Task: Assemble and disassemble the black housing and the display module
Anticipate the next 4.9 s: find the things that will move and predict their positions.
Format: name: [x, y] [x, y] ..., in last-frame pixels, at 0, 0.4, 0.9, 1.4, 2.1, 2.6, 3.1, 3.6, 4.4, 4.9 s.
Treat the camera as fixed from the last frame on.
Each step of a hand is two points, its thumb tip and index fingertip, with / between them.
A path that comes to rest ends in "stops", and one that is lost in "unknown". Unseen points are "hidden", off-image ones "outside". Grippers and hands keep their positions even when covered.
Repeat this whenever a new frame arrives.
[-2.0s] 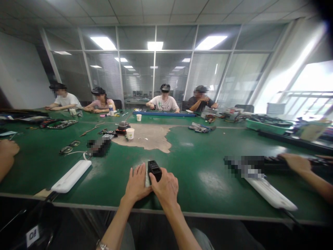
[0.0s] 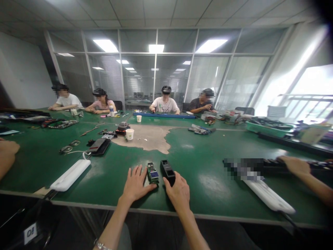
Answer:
black plastic housing: [168, 172] [167, 171] [166, 171] [166, 171] [155, 167] [153, 171] [153, 172] [153, 170] [165, 172] [165, 172]
left hand: [156, 185]/[147, 168] [155, 184]/[146, 168] [155, 185]/[143, 163] [157, 187]/[147, 166] [153, 186]/[150, 168] [150, 183]/[146, 164] [146, 181]/[145, 164] [149, 183]/[146, 164] [156, 186]/[147, 164] [156, 186]/[147, 163]
right hand: [167, 178]/[174, 172] [165, 176]/[176, 166] [163, 177]/[175, 165] [167, 176]/[173, 169] [154, 169]/[160, 164] [152, 175]/[159, 168] [149, 177]/[159, 169] [152, 173]/[158, 169] [165, 176]/[170, 172] [165, 177]/[172, 171]

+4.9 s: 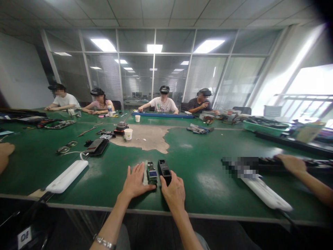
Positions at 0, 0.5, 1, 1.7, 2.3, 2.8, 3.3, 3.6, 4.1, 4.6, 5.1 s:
black plastic housing: [164, 172] [164, 172] [156, 164] [152, 171] [152, 173] [152, 173] [152, 169] [162, 162] [168, 170] stops
left hand: [155, 186]/[145, 163] [155, 187]/[144, 163] [153, 187]/[144, 163] [148, 182]/[142, 162] [146, 185]/[143, 162] [146, 184]/[143, 162] [149, 184]/[144, 162] [154, 189]/[144, 162] [155, 186]/[143, 161] stops
right hand: [164, 177]/[171, 171] [165, 177]/[170, 171] [156, 170]/[162, 164] [151, 174]/[157, 170] [149, 181]/[161, 171] [150, 178]/[160, 170] [151, 173]/[156, 170] [161, 167]/[166, 163] [167, 175]/[172, 171] [165, 177]/[178, 169] [166, 177]/[175, 171]

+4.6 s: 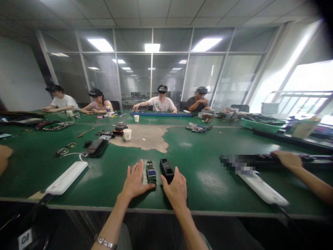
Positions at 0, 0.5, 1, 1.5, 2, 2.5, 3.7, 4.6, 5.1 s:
black plastic housing: [166, 170] [167, 170] [156, 163] [151, 169] [151, 172] [150, 171] [167, 170] stops
left hand: [154, 185]/[143, 161] [155, 186]/[145, 166] [154, 186]/[146, 168] [148, 184]/[145, 167] stops
right hand: [164, 176]/[177, 168] [165, 176]/[174, 170] [157, 169]/[161, 164] [150, 172]/[155, 169] [150, 180]/[156, 175] [149, 175]/[155, 173] [167, 174]/[172, 170] [166, 175]/[175, 168] [166, 174]/[175, 168]

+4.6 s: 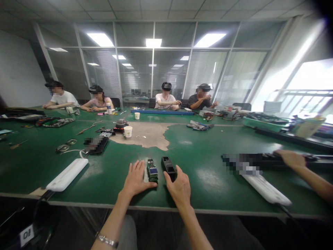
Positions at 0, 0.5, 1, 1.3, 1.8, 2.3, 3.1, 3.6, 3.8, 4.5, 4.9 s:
black plastic housing: [169, 168] [169, 168] [169, 168] [169, 168] [168, 168] [156, 161] [152, 169] [152, 169] [153, 164] [169, 168] [170, 168]
left hand: [156, 185]/[145, 162] [156, 184]/[145, 161] [156, 183]/[146, 161] [155, 183]/[145, 162] [156, 183]/[145, 161] [154, 184]/[146, 162] [148, 179]/[145, 161] [147, 179]/[145, 162] [152, 181]/[146, 162] [155, 181]/[145, 162] [155, 181]/[146, 162]
right hand: [167, 173]/[177, 166] [167, 172]/[177, 166] [167, 172]/[175, 168] [167, 172]/[175, 168] [168, 172]/[174, 168] [157, 164]/[161, 161] [151, 173]/[157, 169] [151, 174]/[157, 169] [153, 167]/[159, 164] [169, 170]/[175, 167] [168, 173]/[177, 167]

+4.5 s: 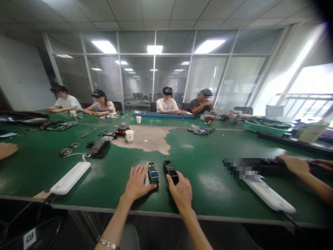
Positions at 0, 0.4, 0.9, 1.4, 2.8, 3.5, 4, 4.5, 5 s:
black plastic housing: [171, 172] [171, 173] [171, 173] [158, 163] [153, 173] [155, 165] [168, 169] stops
right hand: [170, 175]/[176, 172] [169, 178]/[179, 172] [170, 178]/[176, 173] [158, 168]/[164, 165] [152, 182]/[161, 172] [155, 169]/[160, 164] [168, 173]/[173, 169] [168, 175]/[173, 171] [166, 176]/[177, 169]

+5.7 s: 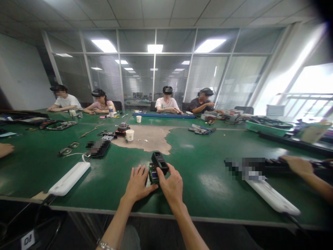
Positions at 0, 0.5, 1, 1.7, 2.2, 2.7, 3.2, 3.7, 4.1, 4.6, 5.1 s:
black plastic housing: [160, 162] [155, 170] [155, 171] [155, 174] [155, 174] [166, 163] [172, 171] [170, 173] [170, 173] [171, 173] [165, 165]
left hand: [157, 187]/[150, 170] [152, 185]/[150, 170] [151, 186]/[148, 167] [149, 185]/[149, 168] [151, 186]/[150, 169] [158, 189]/[150, 169] stops
right hand: [161, 169]/[165, 164] [154, 173]/[159, 168] [154, 175]/[159, 171] [153, 180]/[159, 173] [154, 180]/[158, 175] [164, 170]/[170, 164] [171, 176]/[176, 171] [168, 178]/[176, 172] [170, 178]/[178, 171] [169, 178]/[179, 171] [165, 170]/[170, 166]

